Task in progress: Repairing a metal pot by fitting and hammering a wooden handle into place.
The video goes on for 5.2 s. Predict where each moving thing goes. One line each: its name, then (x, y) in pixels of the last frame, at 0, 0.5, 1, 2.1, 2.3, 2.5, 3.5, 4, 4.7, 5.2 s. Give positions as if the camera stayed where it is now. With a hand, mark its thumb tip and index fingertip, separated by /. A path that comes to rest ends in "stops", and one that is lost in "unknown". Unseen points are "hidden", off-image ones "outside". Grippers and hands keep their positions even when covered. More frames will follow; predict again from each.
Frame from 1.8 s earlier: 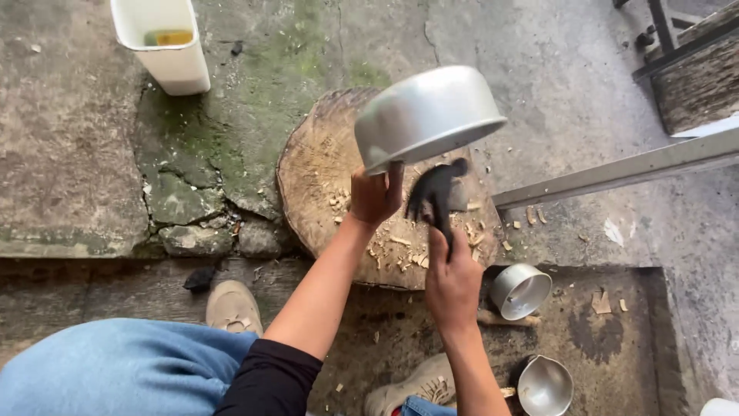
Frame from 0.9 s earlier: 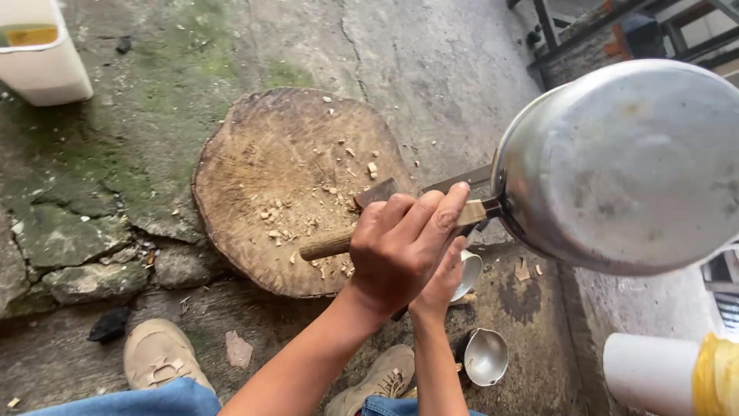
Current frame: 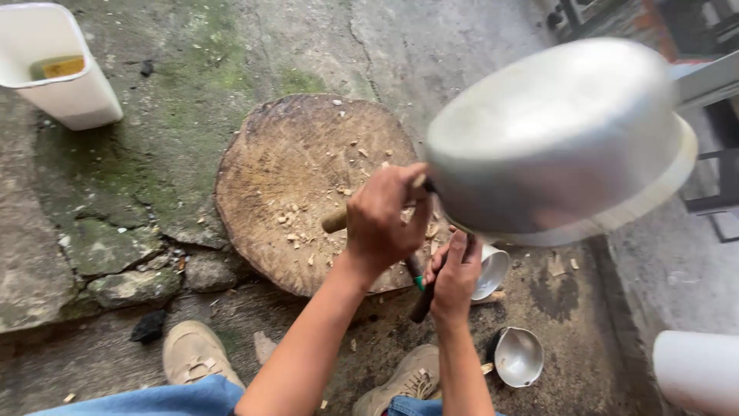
aluminum pot with wooden handle: (554, 144) (364, 112) (348, 103) (353, 105) (358, 104) (356, 106) (343, 96) (356, 105) (356, 102) (414, 104)
black claw hammer: (436, 277) (418, 225) (390, 201) (363, 190) (394, 185) (376, 179) (351, 191) (377, 186) (395, 205) (455, 224)
left hand: (427, 185)/(419, 170) (346, 157)/(342, 156) (341, 162)/(345, 173) (346, 163)/(346, 172) (342, 163)/(343, 180) (342, 160)/(343, 172) (336, 155)/(336, 170) (337, 157)/(336, 171) (335, 162)/(335, 168) (361, 168)/(353, 154)
right hand: (466, 235)/(452, 231) (416, 245)/(414, 256) (392, 220)/(408, 226) (366, 214)/(389, 227) (379, 213)/(394, 220) (361, 205)/(383, 214) (357, 207)/(375, 213) (358, 213)/(374, 226) (390, 225)/(403, 235) (424, 221)/(441, 227)

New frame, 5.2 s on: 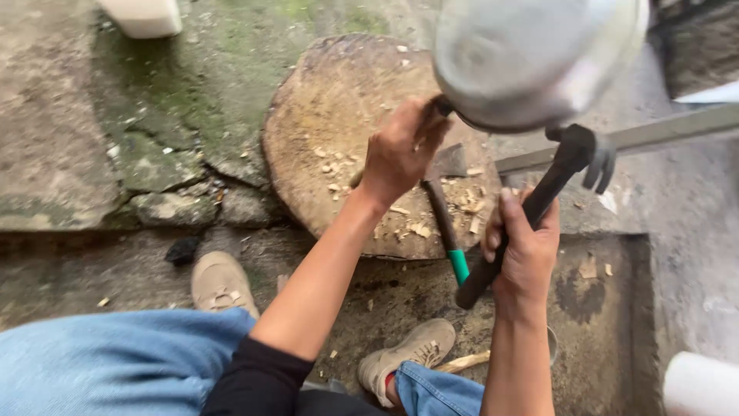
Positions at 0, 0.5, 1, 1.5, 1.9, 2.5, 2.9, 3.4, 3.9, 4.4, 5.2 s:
aluminum pot with wooden handle: (531, 58) outside outside (493, 68) (434, 48) (466, 80) (452, 77) (456, 86) (429, 73) (446, 81) (430, 65)
black claw hammer: (537, 206) (601, 273) (534, 283) (569, 211) (499, 198) (518, 186) (571, 196) (576, 203) (454, 198) (476, 203) (597, 223)
left hand: (444, 120)/(440, 102) (605, 257)/(642, 208) (577, 241)/(616, 200) (458, 140)/(460, 129) (402, 96)/(409, 119) (418, 139)/(404, 162) (412, 137)/(408, 152) (412, 144)/(413, 148) (411, 141)/(412, 147) (401, 138)/(399, 144) (404, 138)/(394, 151)
right hand: (502, 195)/(519, 206) (652, 262)/(626, 233) (630, 250)/(614, 229) (545, 193)/(534, 193) (487, 199)/(479, 207) (503, 185)/(478, 204) (522, 208)/(493, 210) (560, 217)/(522, 227) (490, 186)/(452, 205) (491, 186)/(455, 208) (529, 221)/(500, 224)

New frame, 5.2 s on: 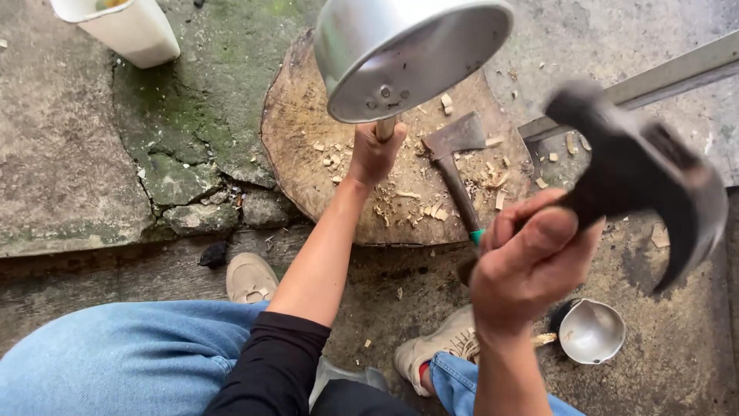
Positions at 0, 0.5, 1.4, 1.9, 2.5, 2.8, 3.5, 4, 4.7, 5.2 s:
aluminum pot with wooden handle: (410, 52) (443, 67) (421, 60) (437, 41) outside outside outside outside outside (445, 156)
black claw hammer: (595, 191) (481, 177) (449, 178) (507, 198) (436, 211) (445, 219) (464, 234) (454, 203) (469, 233) (469, 233)
left hand: (401, 132)/(393, 148) (409, 145)/(409, 144) (419, 126)/(418, 118) (411, 122)/(412, 117) (505, 120)/(479, 101) (559, 160)/(524, 136) (566, 207)/(531, 202) (560, 252)/(542, 193) (376, 239)/(401, 217) (358, 327)/(363, 275)
right hand: (511, 203)/(492, 208) (474, 181)/(468, 186) (454, 194)/(456, 189) (502, 188)/(481, 202) (421, 203)/(434, 188) (405, 201)/(422, 190) (425, 183)/(440, 172) (428, 181)/(446, 166) (557, 235)/(586, 200) (378, 333)/(385, 323)

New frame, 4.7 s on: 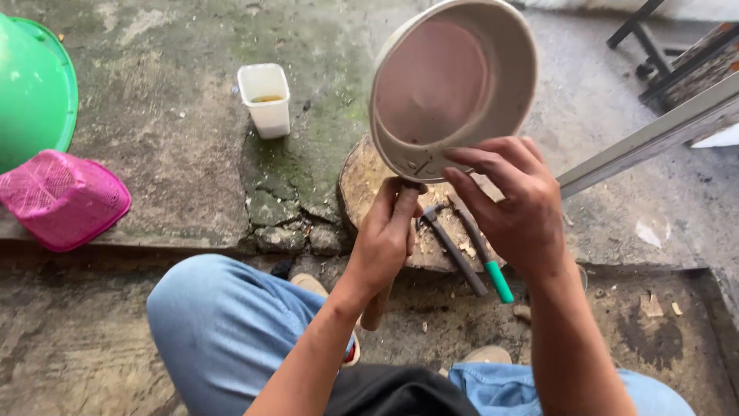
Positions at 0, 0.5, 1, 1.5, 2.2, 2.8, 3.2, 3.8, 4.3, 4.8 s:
aluminum pot with wooden handle: (453, 92) (432, 138) (436, 150) (485, 178) (389, 149) (301, 163) (337, 155) (307, 176) (300, 187) (298, 188)
left hand: (408, 193)/(419, 194) (398, 236)/(400, 219) (401, 245)/(401, 227) (395, 259)/(398, 258) (385, 221)/(408, 203) (367, 229)/(353, 209) (340, 229)/(305, 202) (253, 120)/(252, 101) (263, 123)/(264, 108) (238, 128)/(255, 122)
right hand: (468, 155)/(473, 142) (409, 208)/(412, 194) (422, 215)/(421, 202) (446, 256)/(448, 240) (481, 219)/(475, 218) (408, 285)/(405, 300) (423, 261)/(413, 269) (420, 272)/(427, 268) (422, 278)/(428, 271) (420, 280)/(425, 276)

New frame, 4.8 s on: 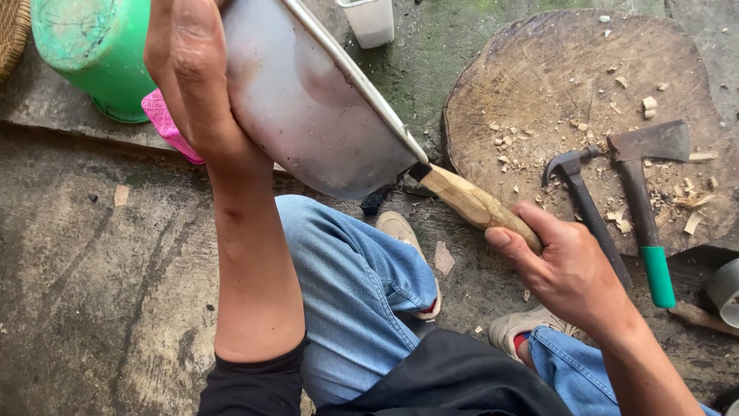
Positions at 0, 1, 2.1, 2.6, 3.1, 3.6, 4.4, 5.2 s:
aluminum pot with wooden handle: (321, 104) outside (542, 37) (582, 51) (481, 38) (499, 38) (553, 45) (618, 62)
black claw hammer: (590, 214) (590, 214) (574, 217) (736, 177) (721, 211) (709, 211) (638, 176) (655, 149)
left hand: (183, 22)/(237, 6) (521, 134)/(527, 83) (542, 104)/(545, 109) (567, 108)/(557, 121) (525, 68)/(535, 71) (539, 74)/(551, 68) (589, 79)/(598, 82) (602, 98)/(600, 88)
right hand: (492, 234)/(506, 227) (513, 191)/(538, 165) (562, 230)/(583, 225) (696, 194)/(684, 202) (715, 217)/(670, 233) (693, 217)/(658, 230) (620, 183)/(607, 207) (625, 152)/(616, 166)

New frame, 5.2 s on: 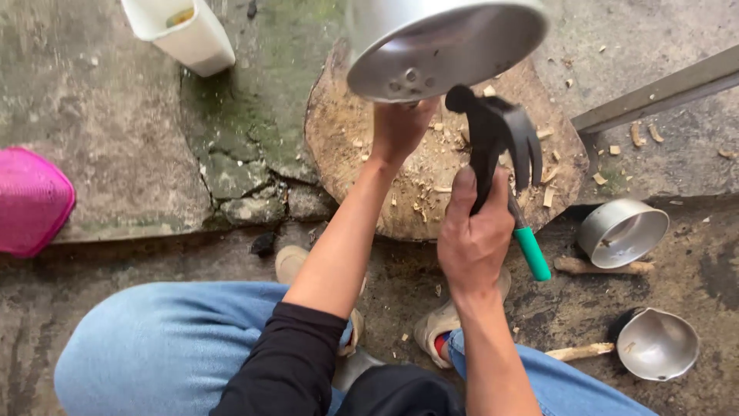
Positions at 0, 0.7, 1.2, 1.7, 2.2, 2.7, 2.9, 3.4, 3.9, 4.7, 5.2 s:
aluminum pot with wooden handle: (445, 44) (431, 53) (422, 111) (425, 116) (426, 115) (424, 118) (425, 112) (458, 20) (431, 82) (432, 81) (424, 79)
black claw hammer: (487, 162) (541, 160) (452, 164) (423, 156) (422, 153) (411, 162) (437, 141) (530, 181) (493, 171) (530, 163) (605, 199)
left hand: (441, 84)/(437, 74) (408, 120)/(391, 93) (383, 159)/(376, 144) (382, 161)/(382, 148) (383, 166)/(378, 155) (382, 164)/(379, 150) (386, 162)/(383, 142) (439, 82)/(443, 78) (440, 114)/(440, 109) (436, 110)/(436, 115) (434, 111)/(428, 127)
right hand: (462, 170)/(463, 173) (533, 150)/(523, 172) (444, 174)/(454, 192) (418, 165)/(428, 168) (407, 166)/(419, 155) (405, 169)/(418, 169) (426, 156)/(435, 164) (514, 195)/(500, 216) (477, 192)/(479, 208) (490, 189)/(493, 195) (511, 222)/(490, 231)

